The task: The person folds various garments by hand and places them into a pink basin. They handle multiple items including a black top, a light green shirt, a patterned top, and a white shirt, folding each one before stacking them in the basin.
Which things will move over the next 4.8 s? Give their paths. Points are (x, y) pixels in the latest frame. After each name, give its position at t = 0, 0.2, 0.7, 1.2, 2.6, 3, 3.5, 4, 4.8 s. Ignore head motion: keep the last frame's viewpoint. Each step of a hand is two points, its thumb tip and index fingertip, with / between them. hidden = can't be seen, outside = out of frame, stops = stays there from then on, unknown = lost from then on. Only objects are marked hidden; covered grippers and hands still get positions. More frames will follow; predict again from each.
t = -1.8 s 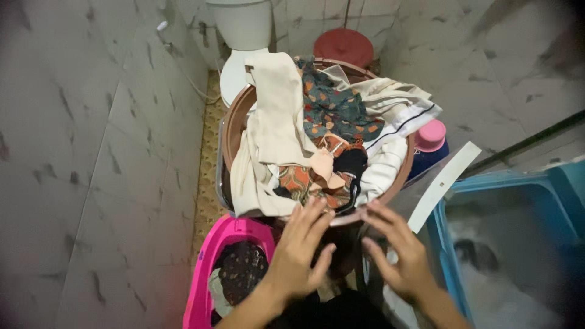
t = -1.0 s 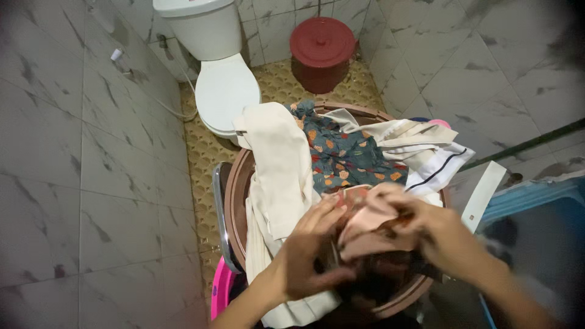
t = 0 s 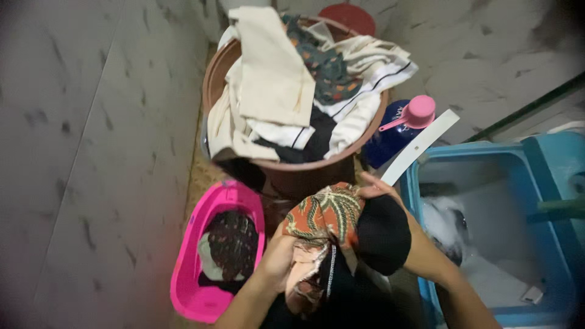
orange patterned garment with black trim: (338, 236) (348, 248) (321, 237) (292, 230) (288, 237) (283, 248) (279, 260) (285, 245) (288, 251)
left hand: (309, 227)/(319, 210) (293, 241)/(303, 222) (322, 275)/(302, 231) (278, 224)/(286, 217) (260, 249)/(269, 230) (272, 251)/(275, 236) (266, 241)/(278, 232) (261, 242)/(272, 233) (254, 245)/(261, 229)
right hand: (370, 242)/(370, 201) (372, 240)/(390, 217) (316, 248)/(320, 212) (327, 210)/(318, 202) (314, 235)/(295, 206) (330, 227)/(319, 214) (320, 221)/(332, 204) (347, 221)/(337, 216) (317, 227)/(312, 219)

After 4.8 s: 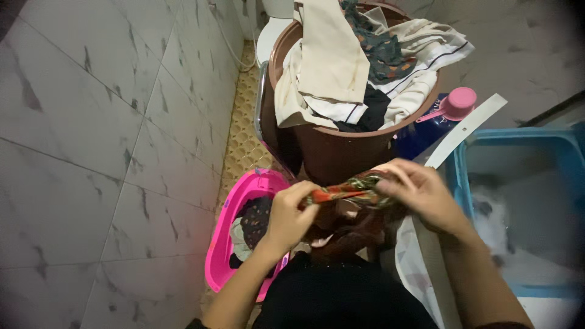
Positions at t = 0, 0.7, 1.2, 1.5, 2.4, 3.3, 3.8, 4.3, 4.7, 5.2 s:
orange patterned garment with black trim: (347, 208) (324, 203) (353, 212) (358, 213) (331, 226) (322, 234) (279, 220) (252, 226) stops
left hand: (313, 205)/(319, 190) (329, 182)/(336, 178) (332, 207)/(332, 202) (312, 193)/(314, 192) (328, 210)/(329, 211) (292, 247)/(290, 247) (234, 252)/(230, 246) (234, 260)/(216, 240) (296, 225)/(282, 194) (364, 179)/(357, 146)
right hand: (378, 184)/(372, 178) (344, 216)/(343, 196) (386, 188)/(379, 199) (387, 233)/(380, 226) (343, 214)/(344, 204) (324, 203)/(325, 204) (254, 228)/(250, 226) (258, 239)/(252, 216) (312, 217)/(309, 191) (387, 178)/(390, 155)

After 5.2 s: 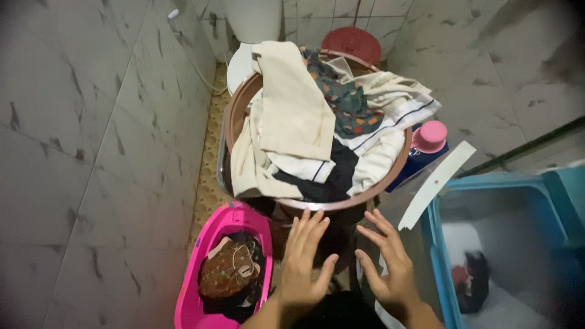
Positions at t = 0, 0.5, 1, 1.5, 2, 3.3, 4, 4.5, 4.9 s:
gray-green floral garment: (346, 102) (346, 102) (324, 90) (346, 114) (331, 153) outside (303, 275) outside (300, 296)
left hand: (333, 256)/(325, 219) (308, 164)/(309, 128) (316, 136)/(322, 98) (330, 157)/(330, 95) (324, 198)/(329, 172) outside (293, 287)/(291, 280) (291, 310)/(296, 301) (271, 319)/(270, 290)
right hand: (358, 252)/(361, 228) (348, 157)/(344, 134) (346, 138)/(345, 121) (368, 186)/(362, 168) (409, 225)/(400, 202) (392, 255)/(394, 246) (347, 262)/(336, 253) (339, 312)/(333, 281) (348, 276)/(334, 259)

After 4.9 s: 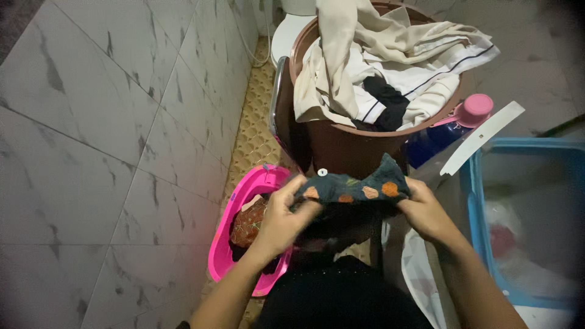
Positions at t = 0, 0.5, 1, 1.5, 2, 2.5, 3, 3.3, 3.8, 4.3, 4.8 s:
gray-green floral garment: (352, 194) (337, 214) (338, 213) (353, 206) (321, 223) (327, 223) (331, 223) (343, 223) (349, 215) (351, 206) (351, 211)
left hand: (326, 210)/(324, 191) (320, 209)/(329, 209) (310, 209)/(320, 203) (338, 232)/(319, 209) (239, 197)/(253, 204) (302, 205)/(309, 198) (319, 227)/(290, 182) (317, 228)/(328, 215) (341, 231)/(347, 216) (337, 229)/(338, 217) (337, 234)/(342, 223)
right hand: (388, 199)/(375, 185) (363, 210)/(357, 204) (364, 214)/(360, 202) (355, 202)/(345, 198) (391, 188)/(384, 188) (351, 228)/(352, 215) (364, 220)/(355, 222) (361, 229)/(352, 212) (362, 207)/(353, 201) (375, 207)/(362, 184) (380, 206)/(369, 194)

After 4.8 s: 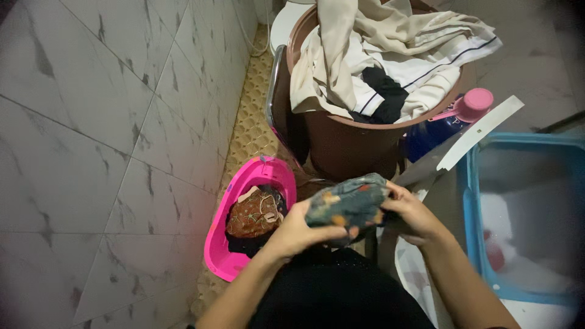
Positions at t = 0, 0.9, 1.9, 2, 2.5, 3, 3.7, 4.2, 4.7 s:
gray-green floral garment: (347, 207) (359, 194) (290, 220) (278, 220) (259, 220) stops
left hand: (334, 228)/(338, 218) (291, 225)/(287, 215) (244, 242)/(240, 235) (229, 239)/(225, 235) (203, 248)/(175, 236) (258, 244)/(239, 217) (374, 181)/(369, 147) (359, 108)/(360, 80) (362, 92)/(368, 58)
right hand: (377, 201)/(366, 189) (439, 140)/(433, 138) (278, 206)/(280, 214) (262, 213)/(266, 219) (246, 225)/(243, 202) (287, 231)/(285, 207) (403, 171)/(411, 145) (382, 117)/(386, 84) (388, 118)/(388, 104)

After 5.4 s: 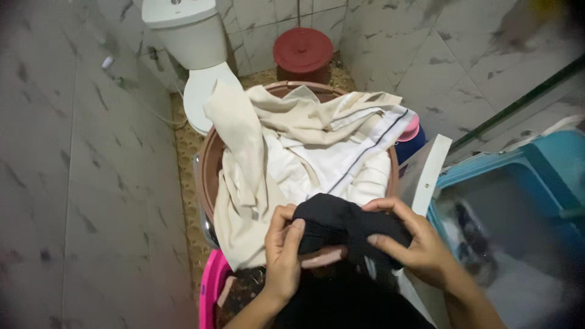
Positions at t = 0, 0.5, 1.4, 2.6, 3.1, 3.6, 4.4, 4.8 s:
small black garment: (346, 228) (353, 293) (288, 328) outside outside (238, 311) (246, 282) (246, 282)
left hand: (300, 221)/(302, 224) (340, 304)/(338, 311) outside outside outside outside outside/(276, 328) (348, 310)/(331, 275)
right hand: (372, 241)/(368, 210) (380, 321)/(376, 278) (280, 320)/(276, 321) outside outside outside outside/(304, 320) (365, 296)/(359, 265)

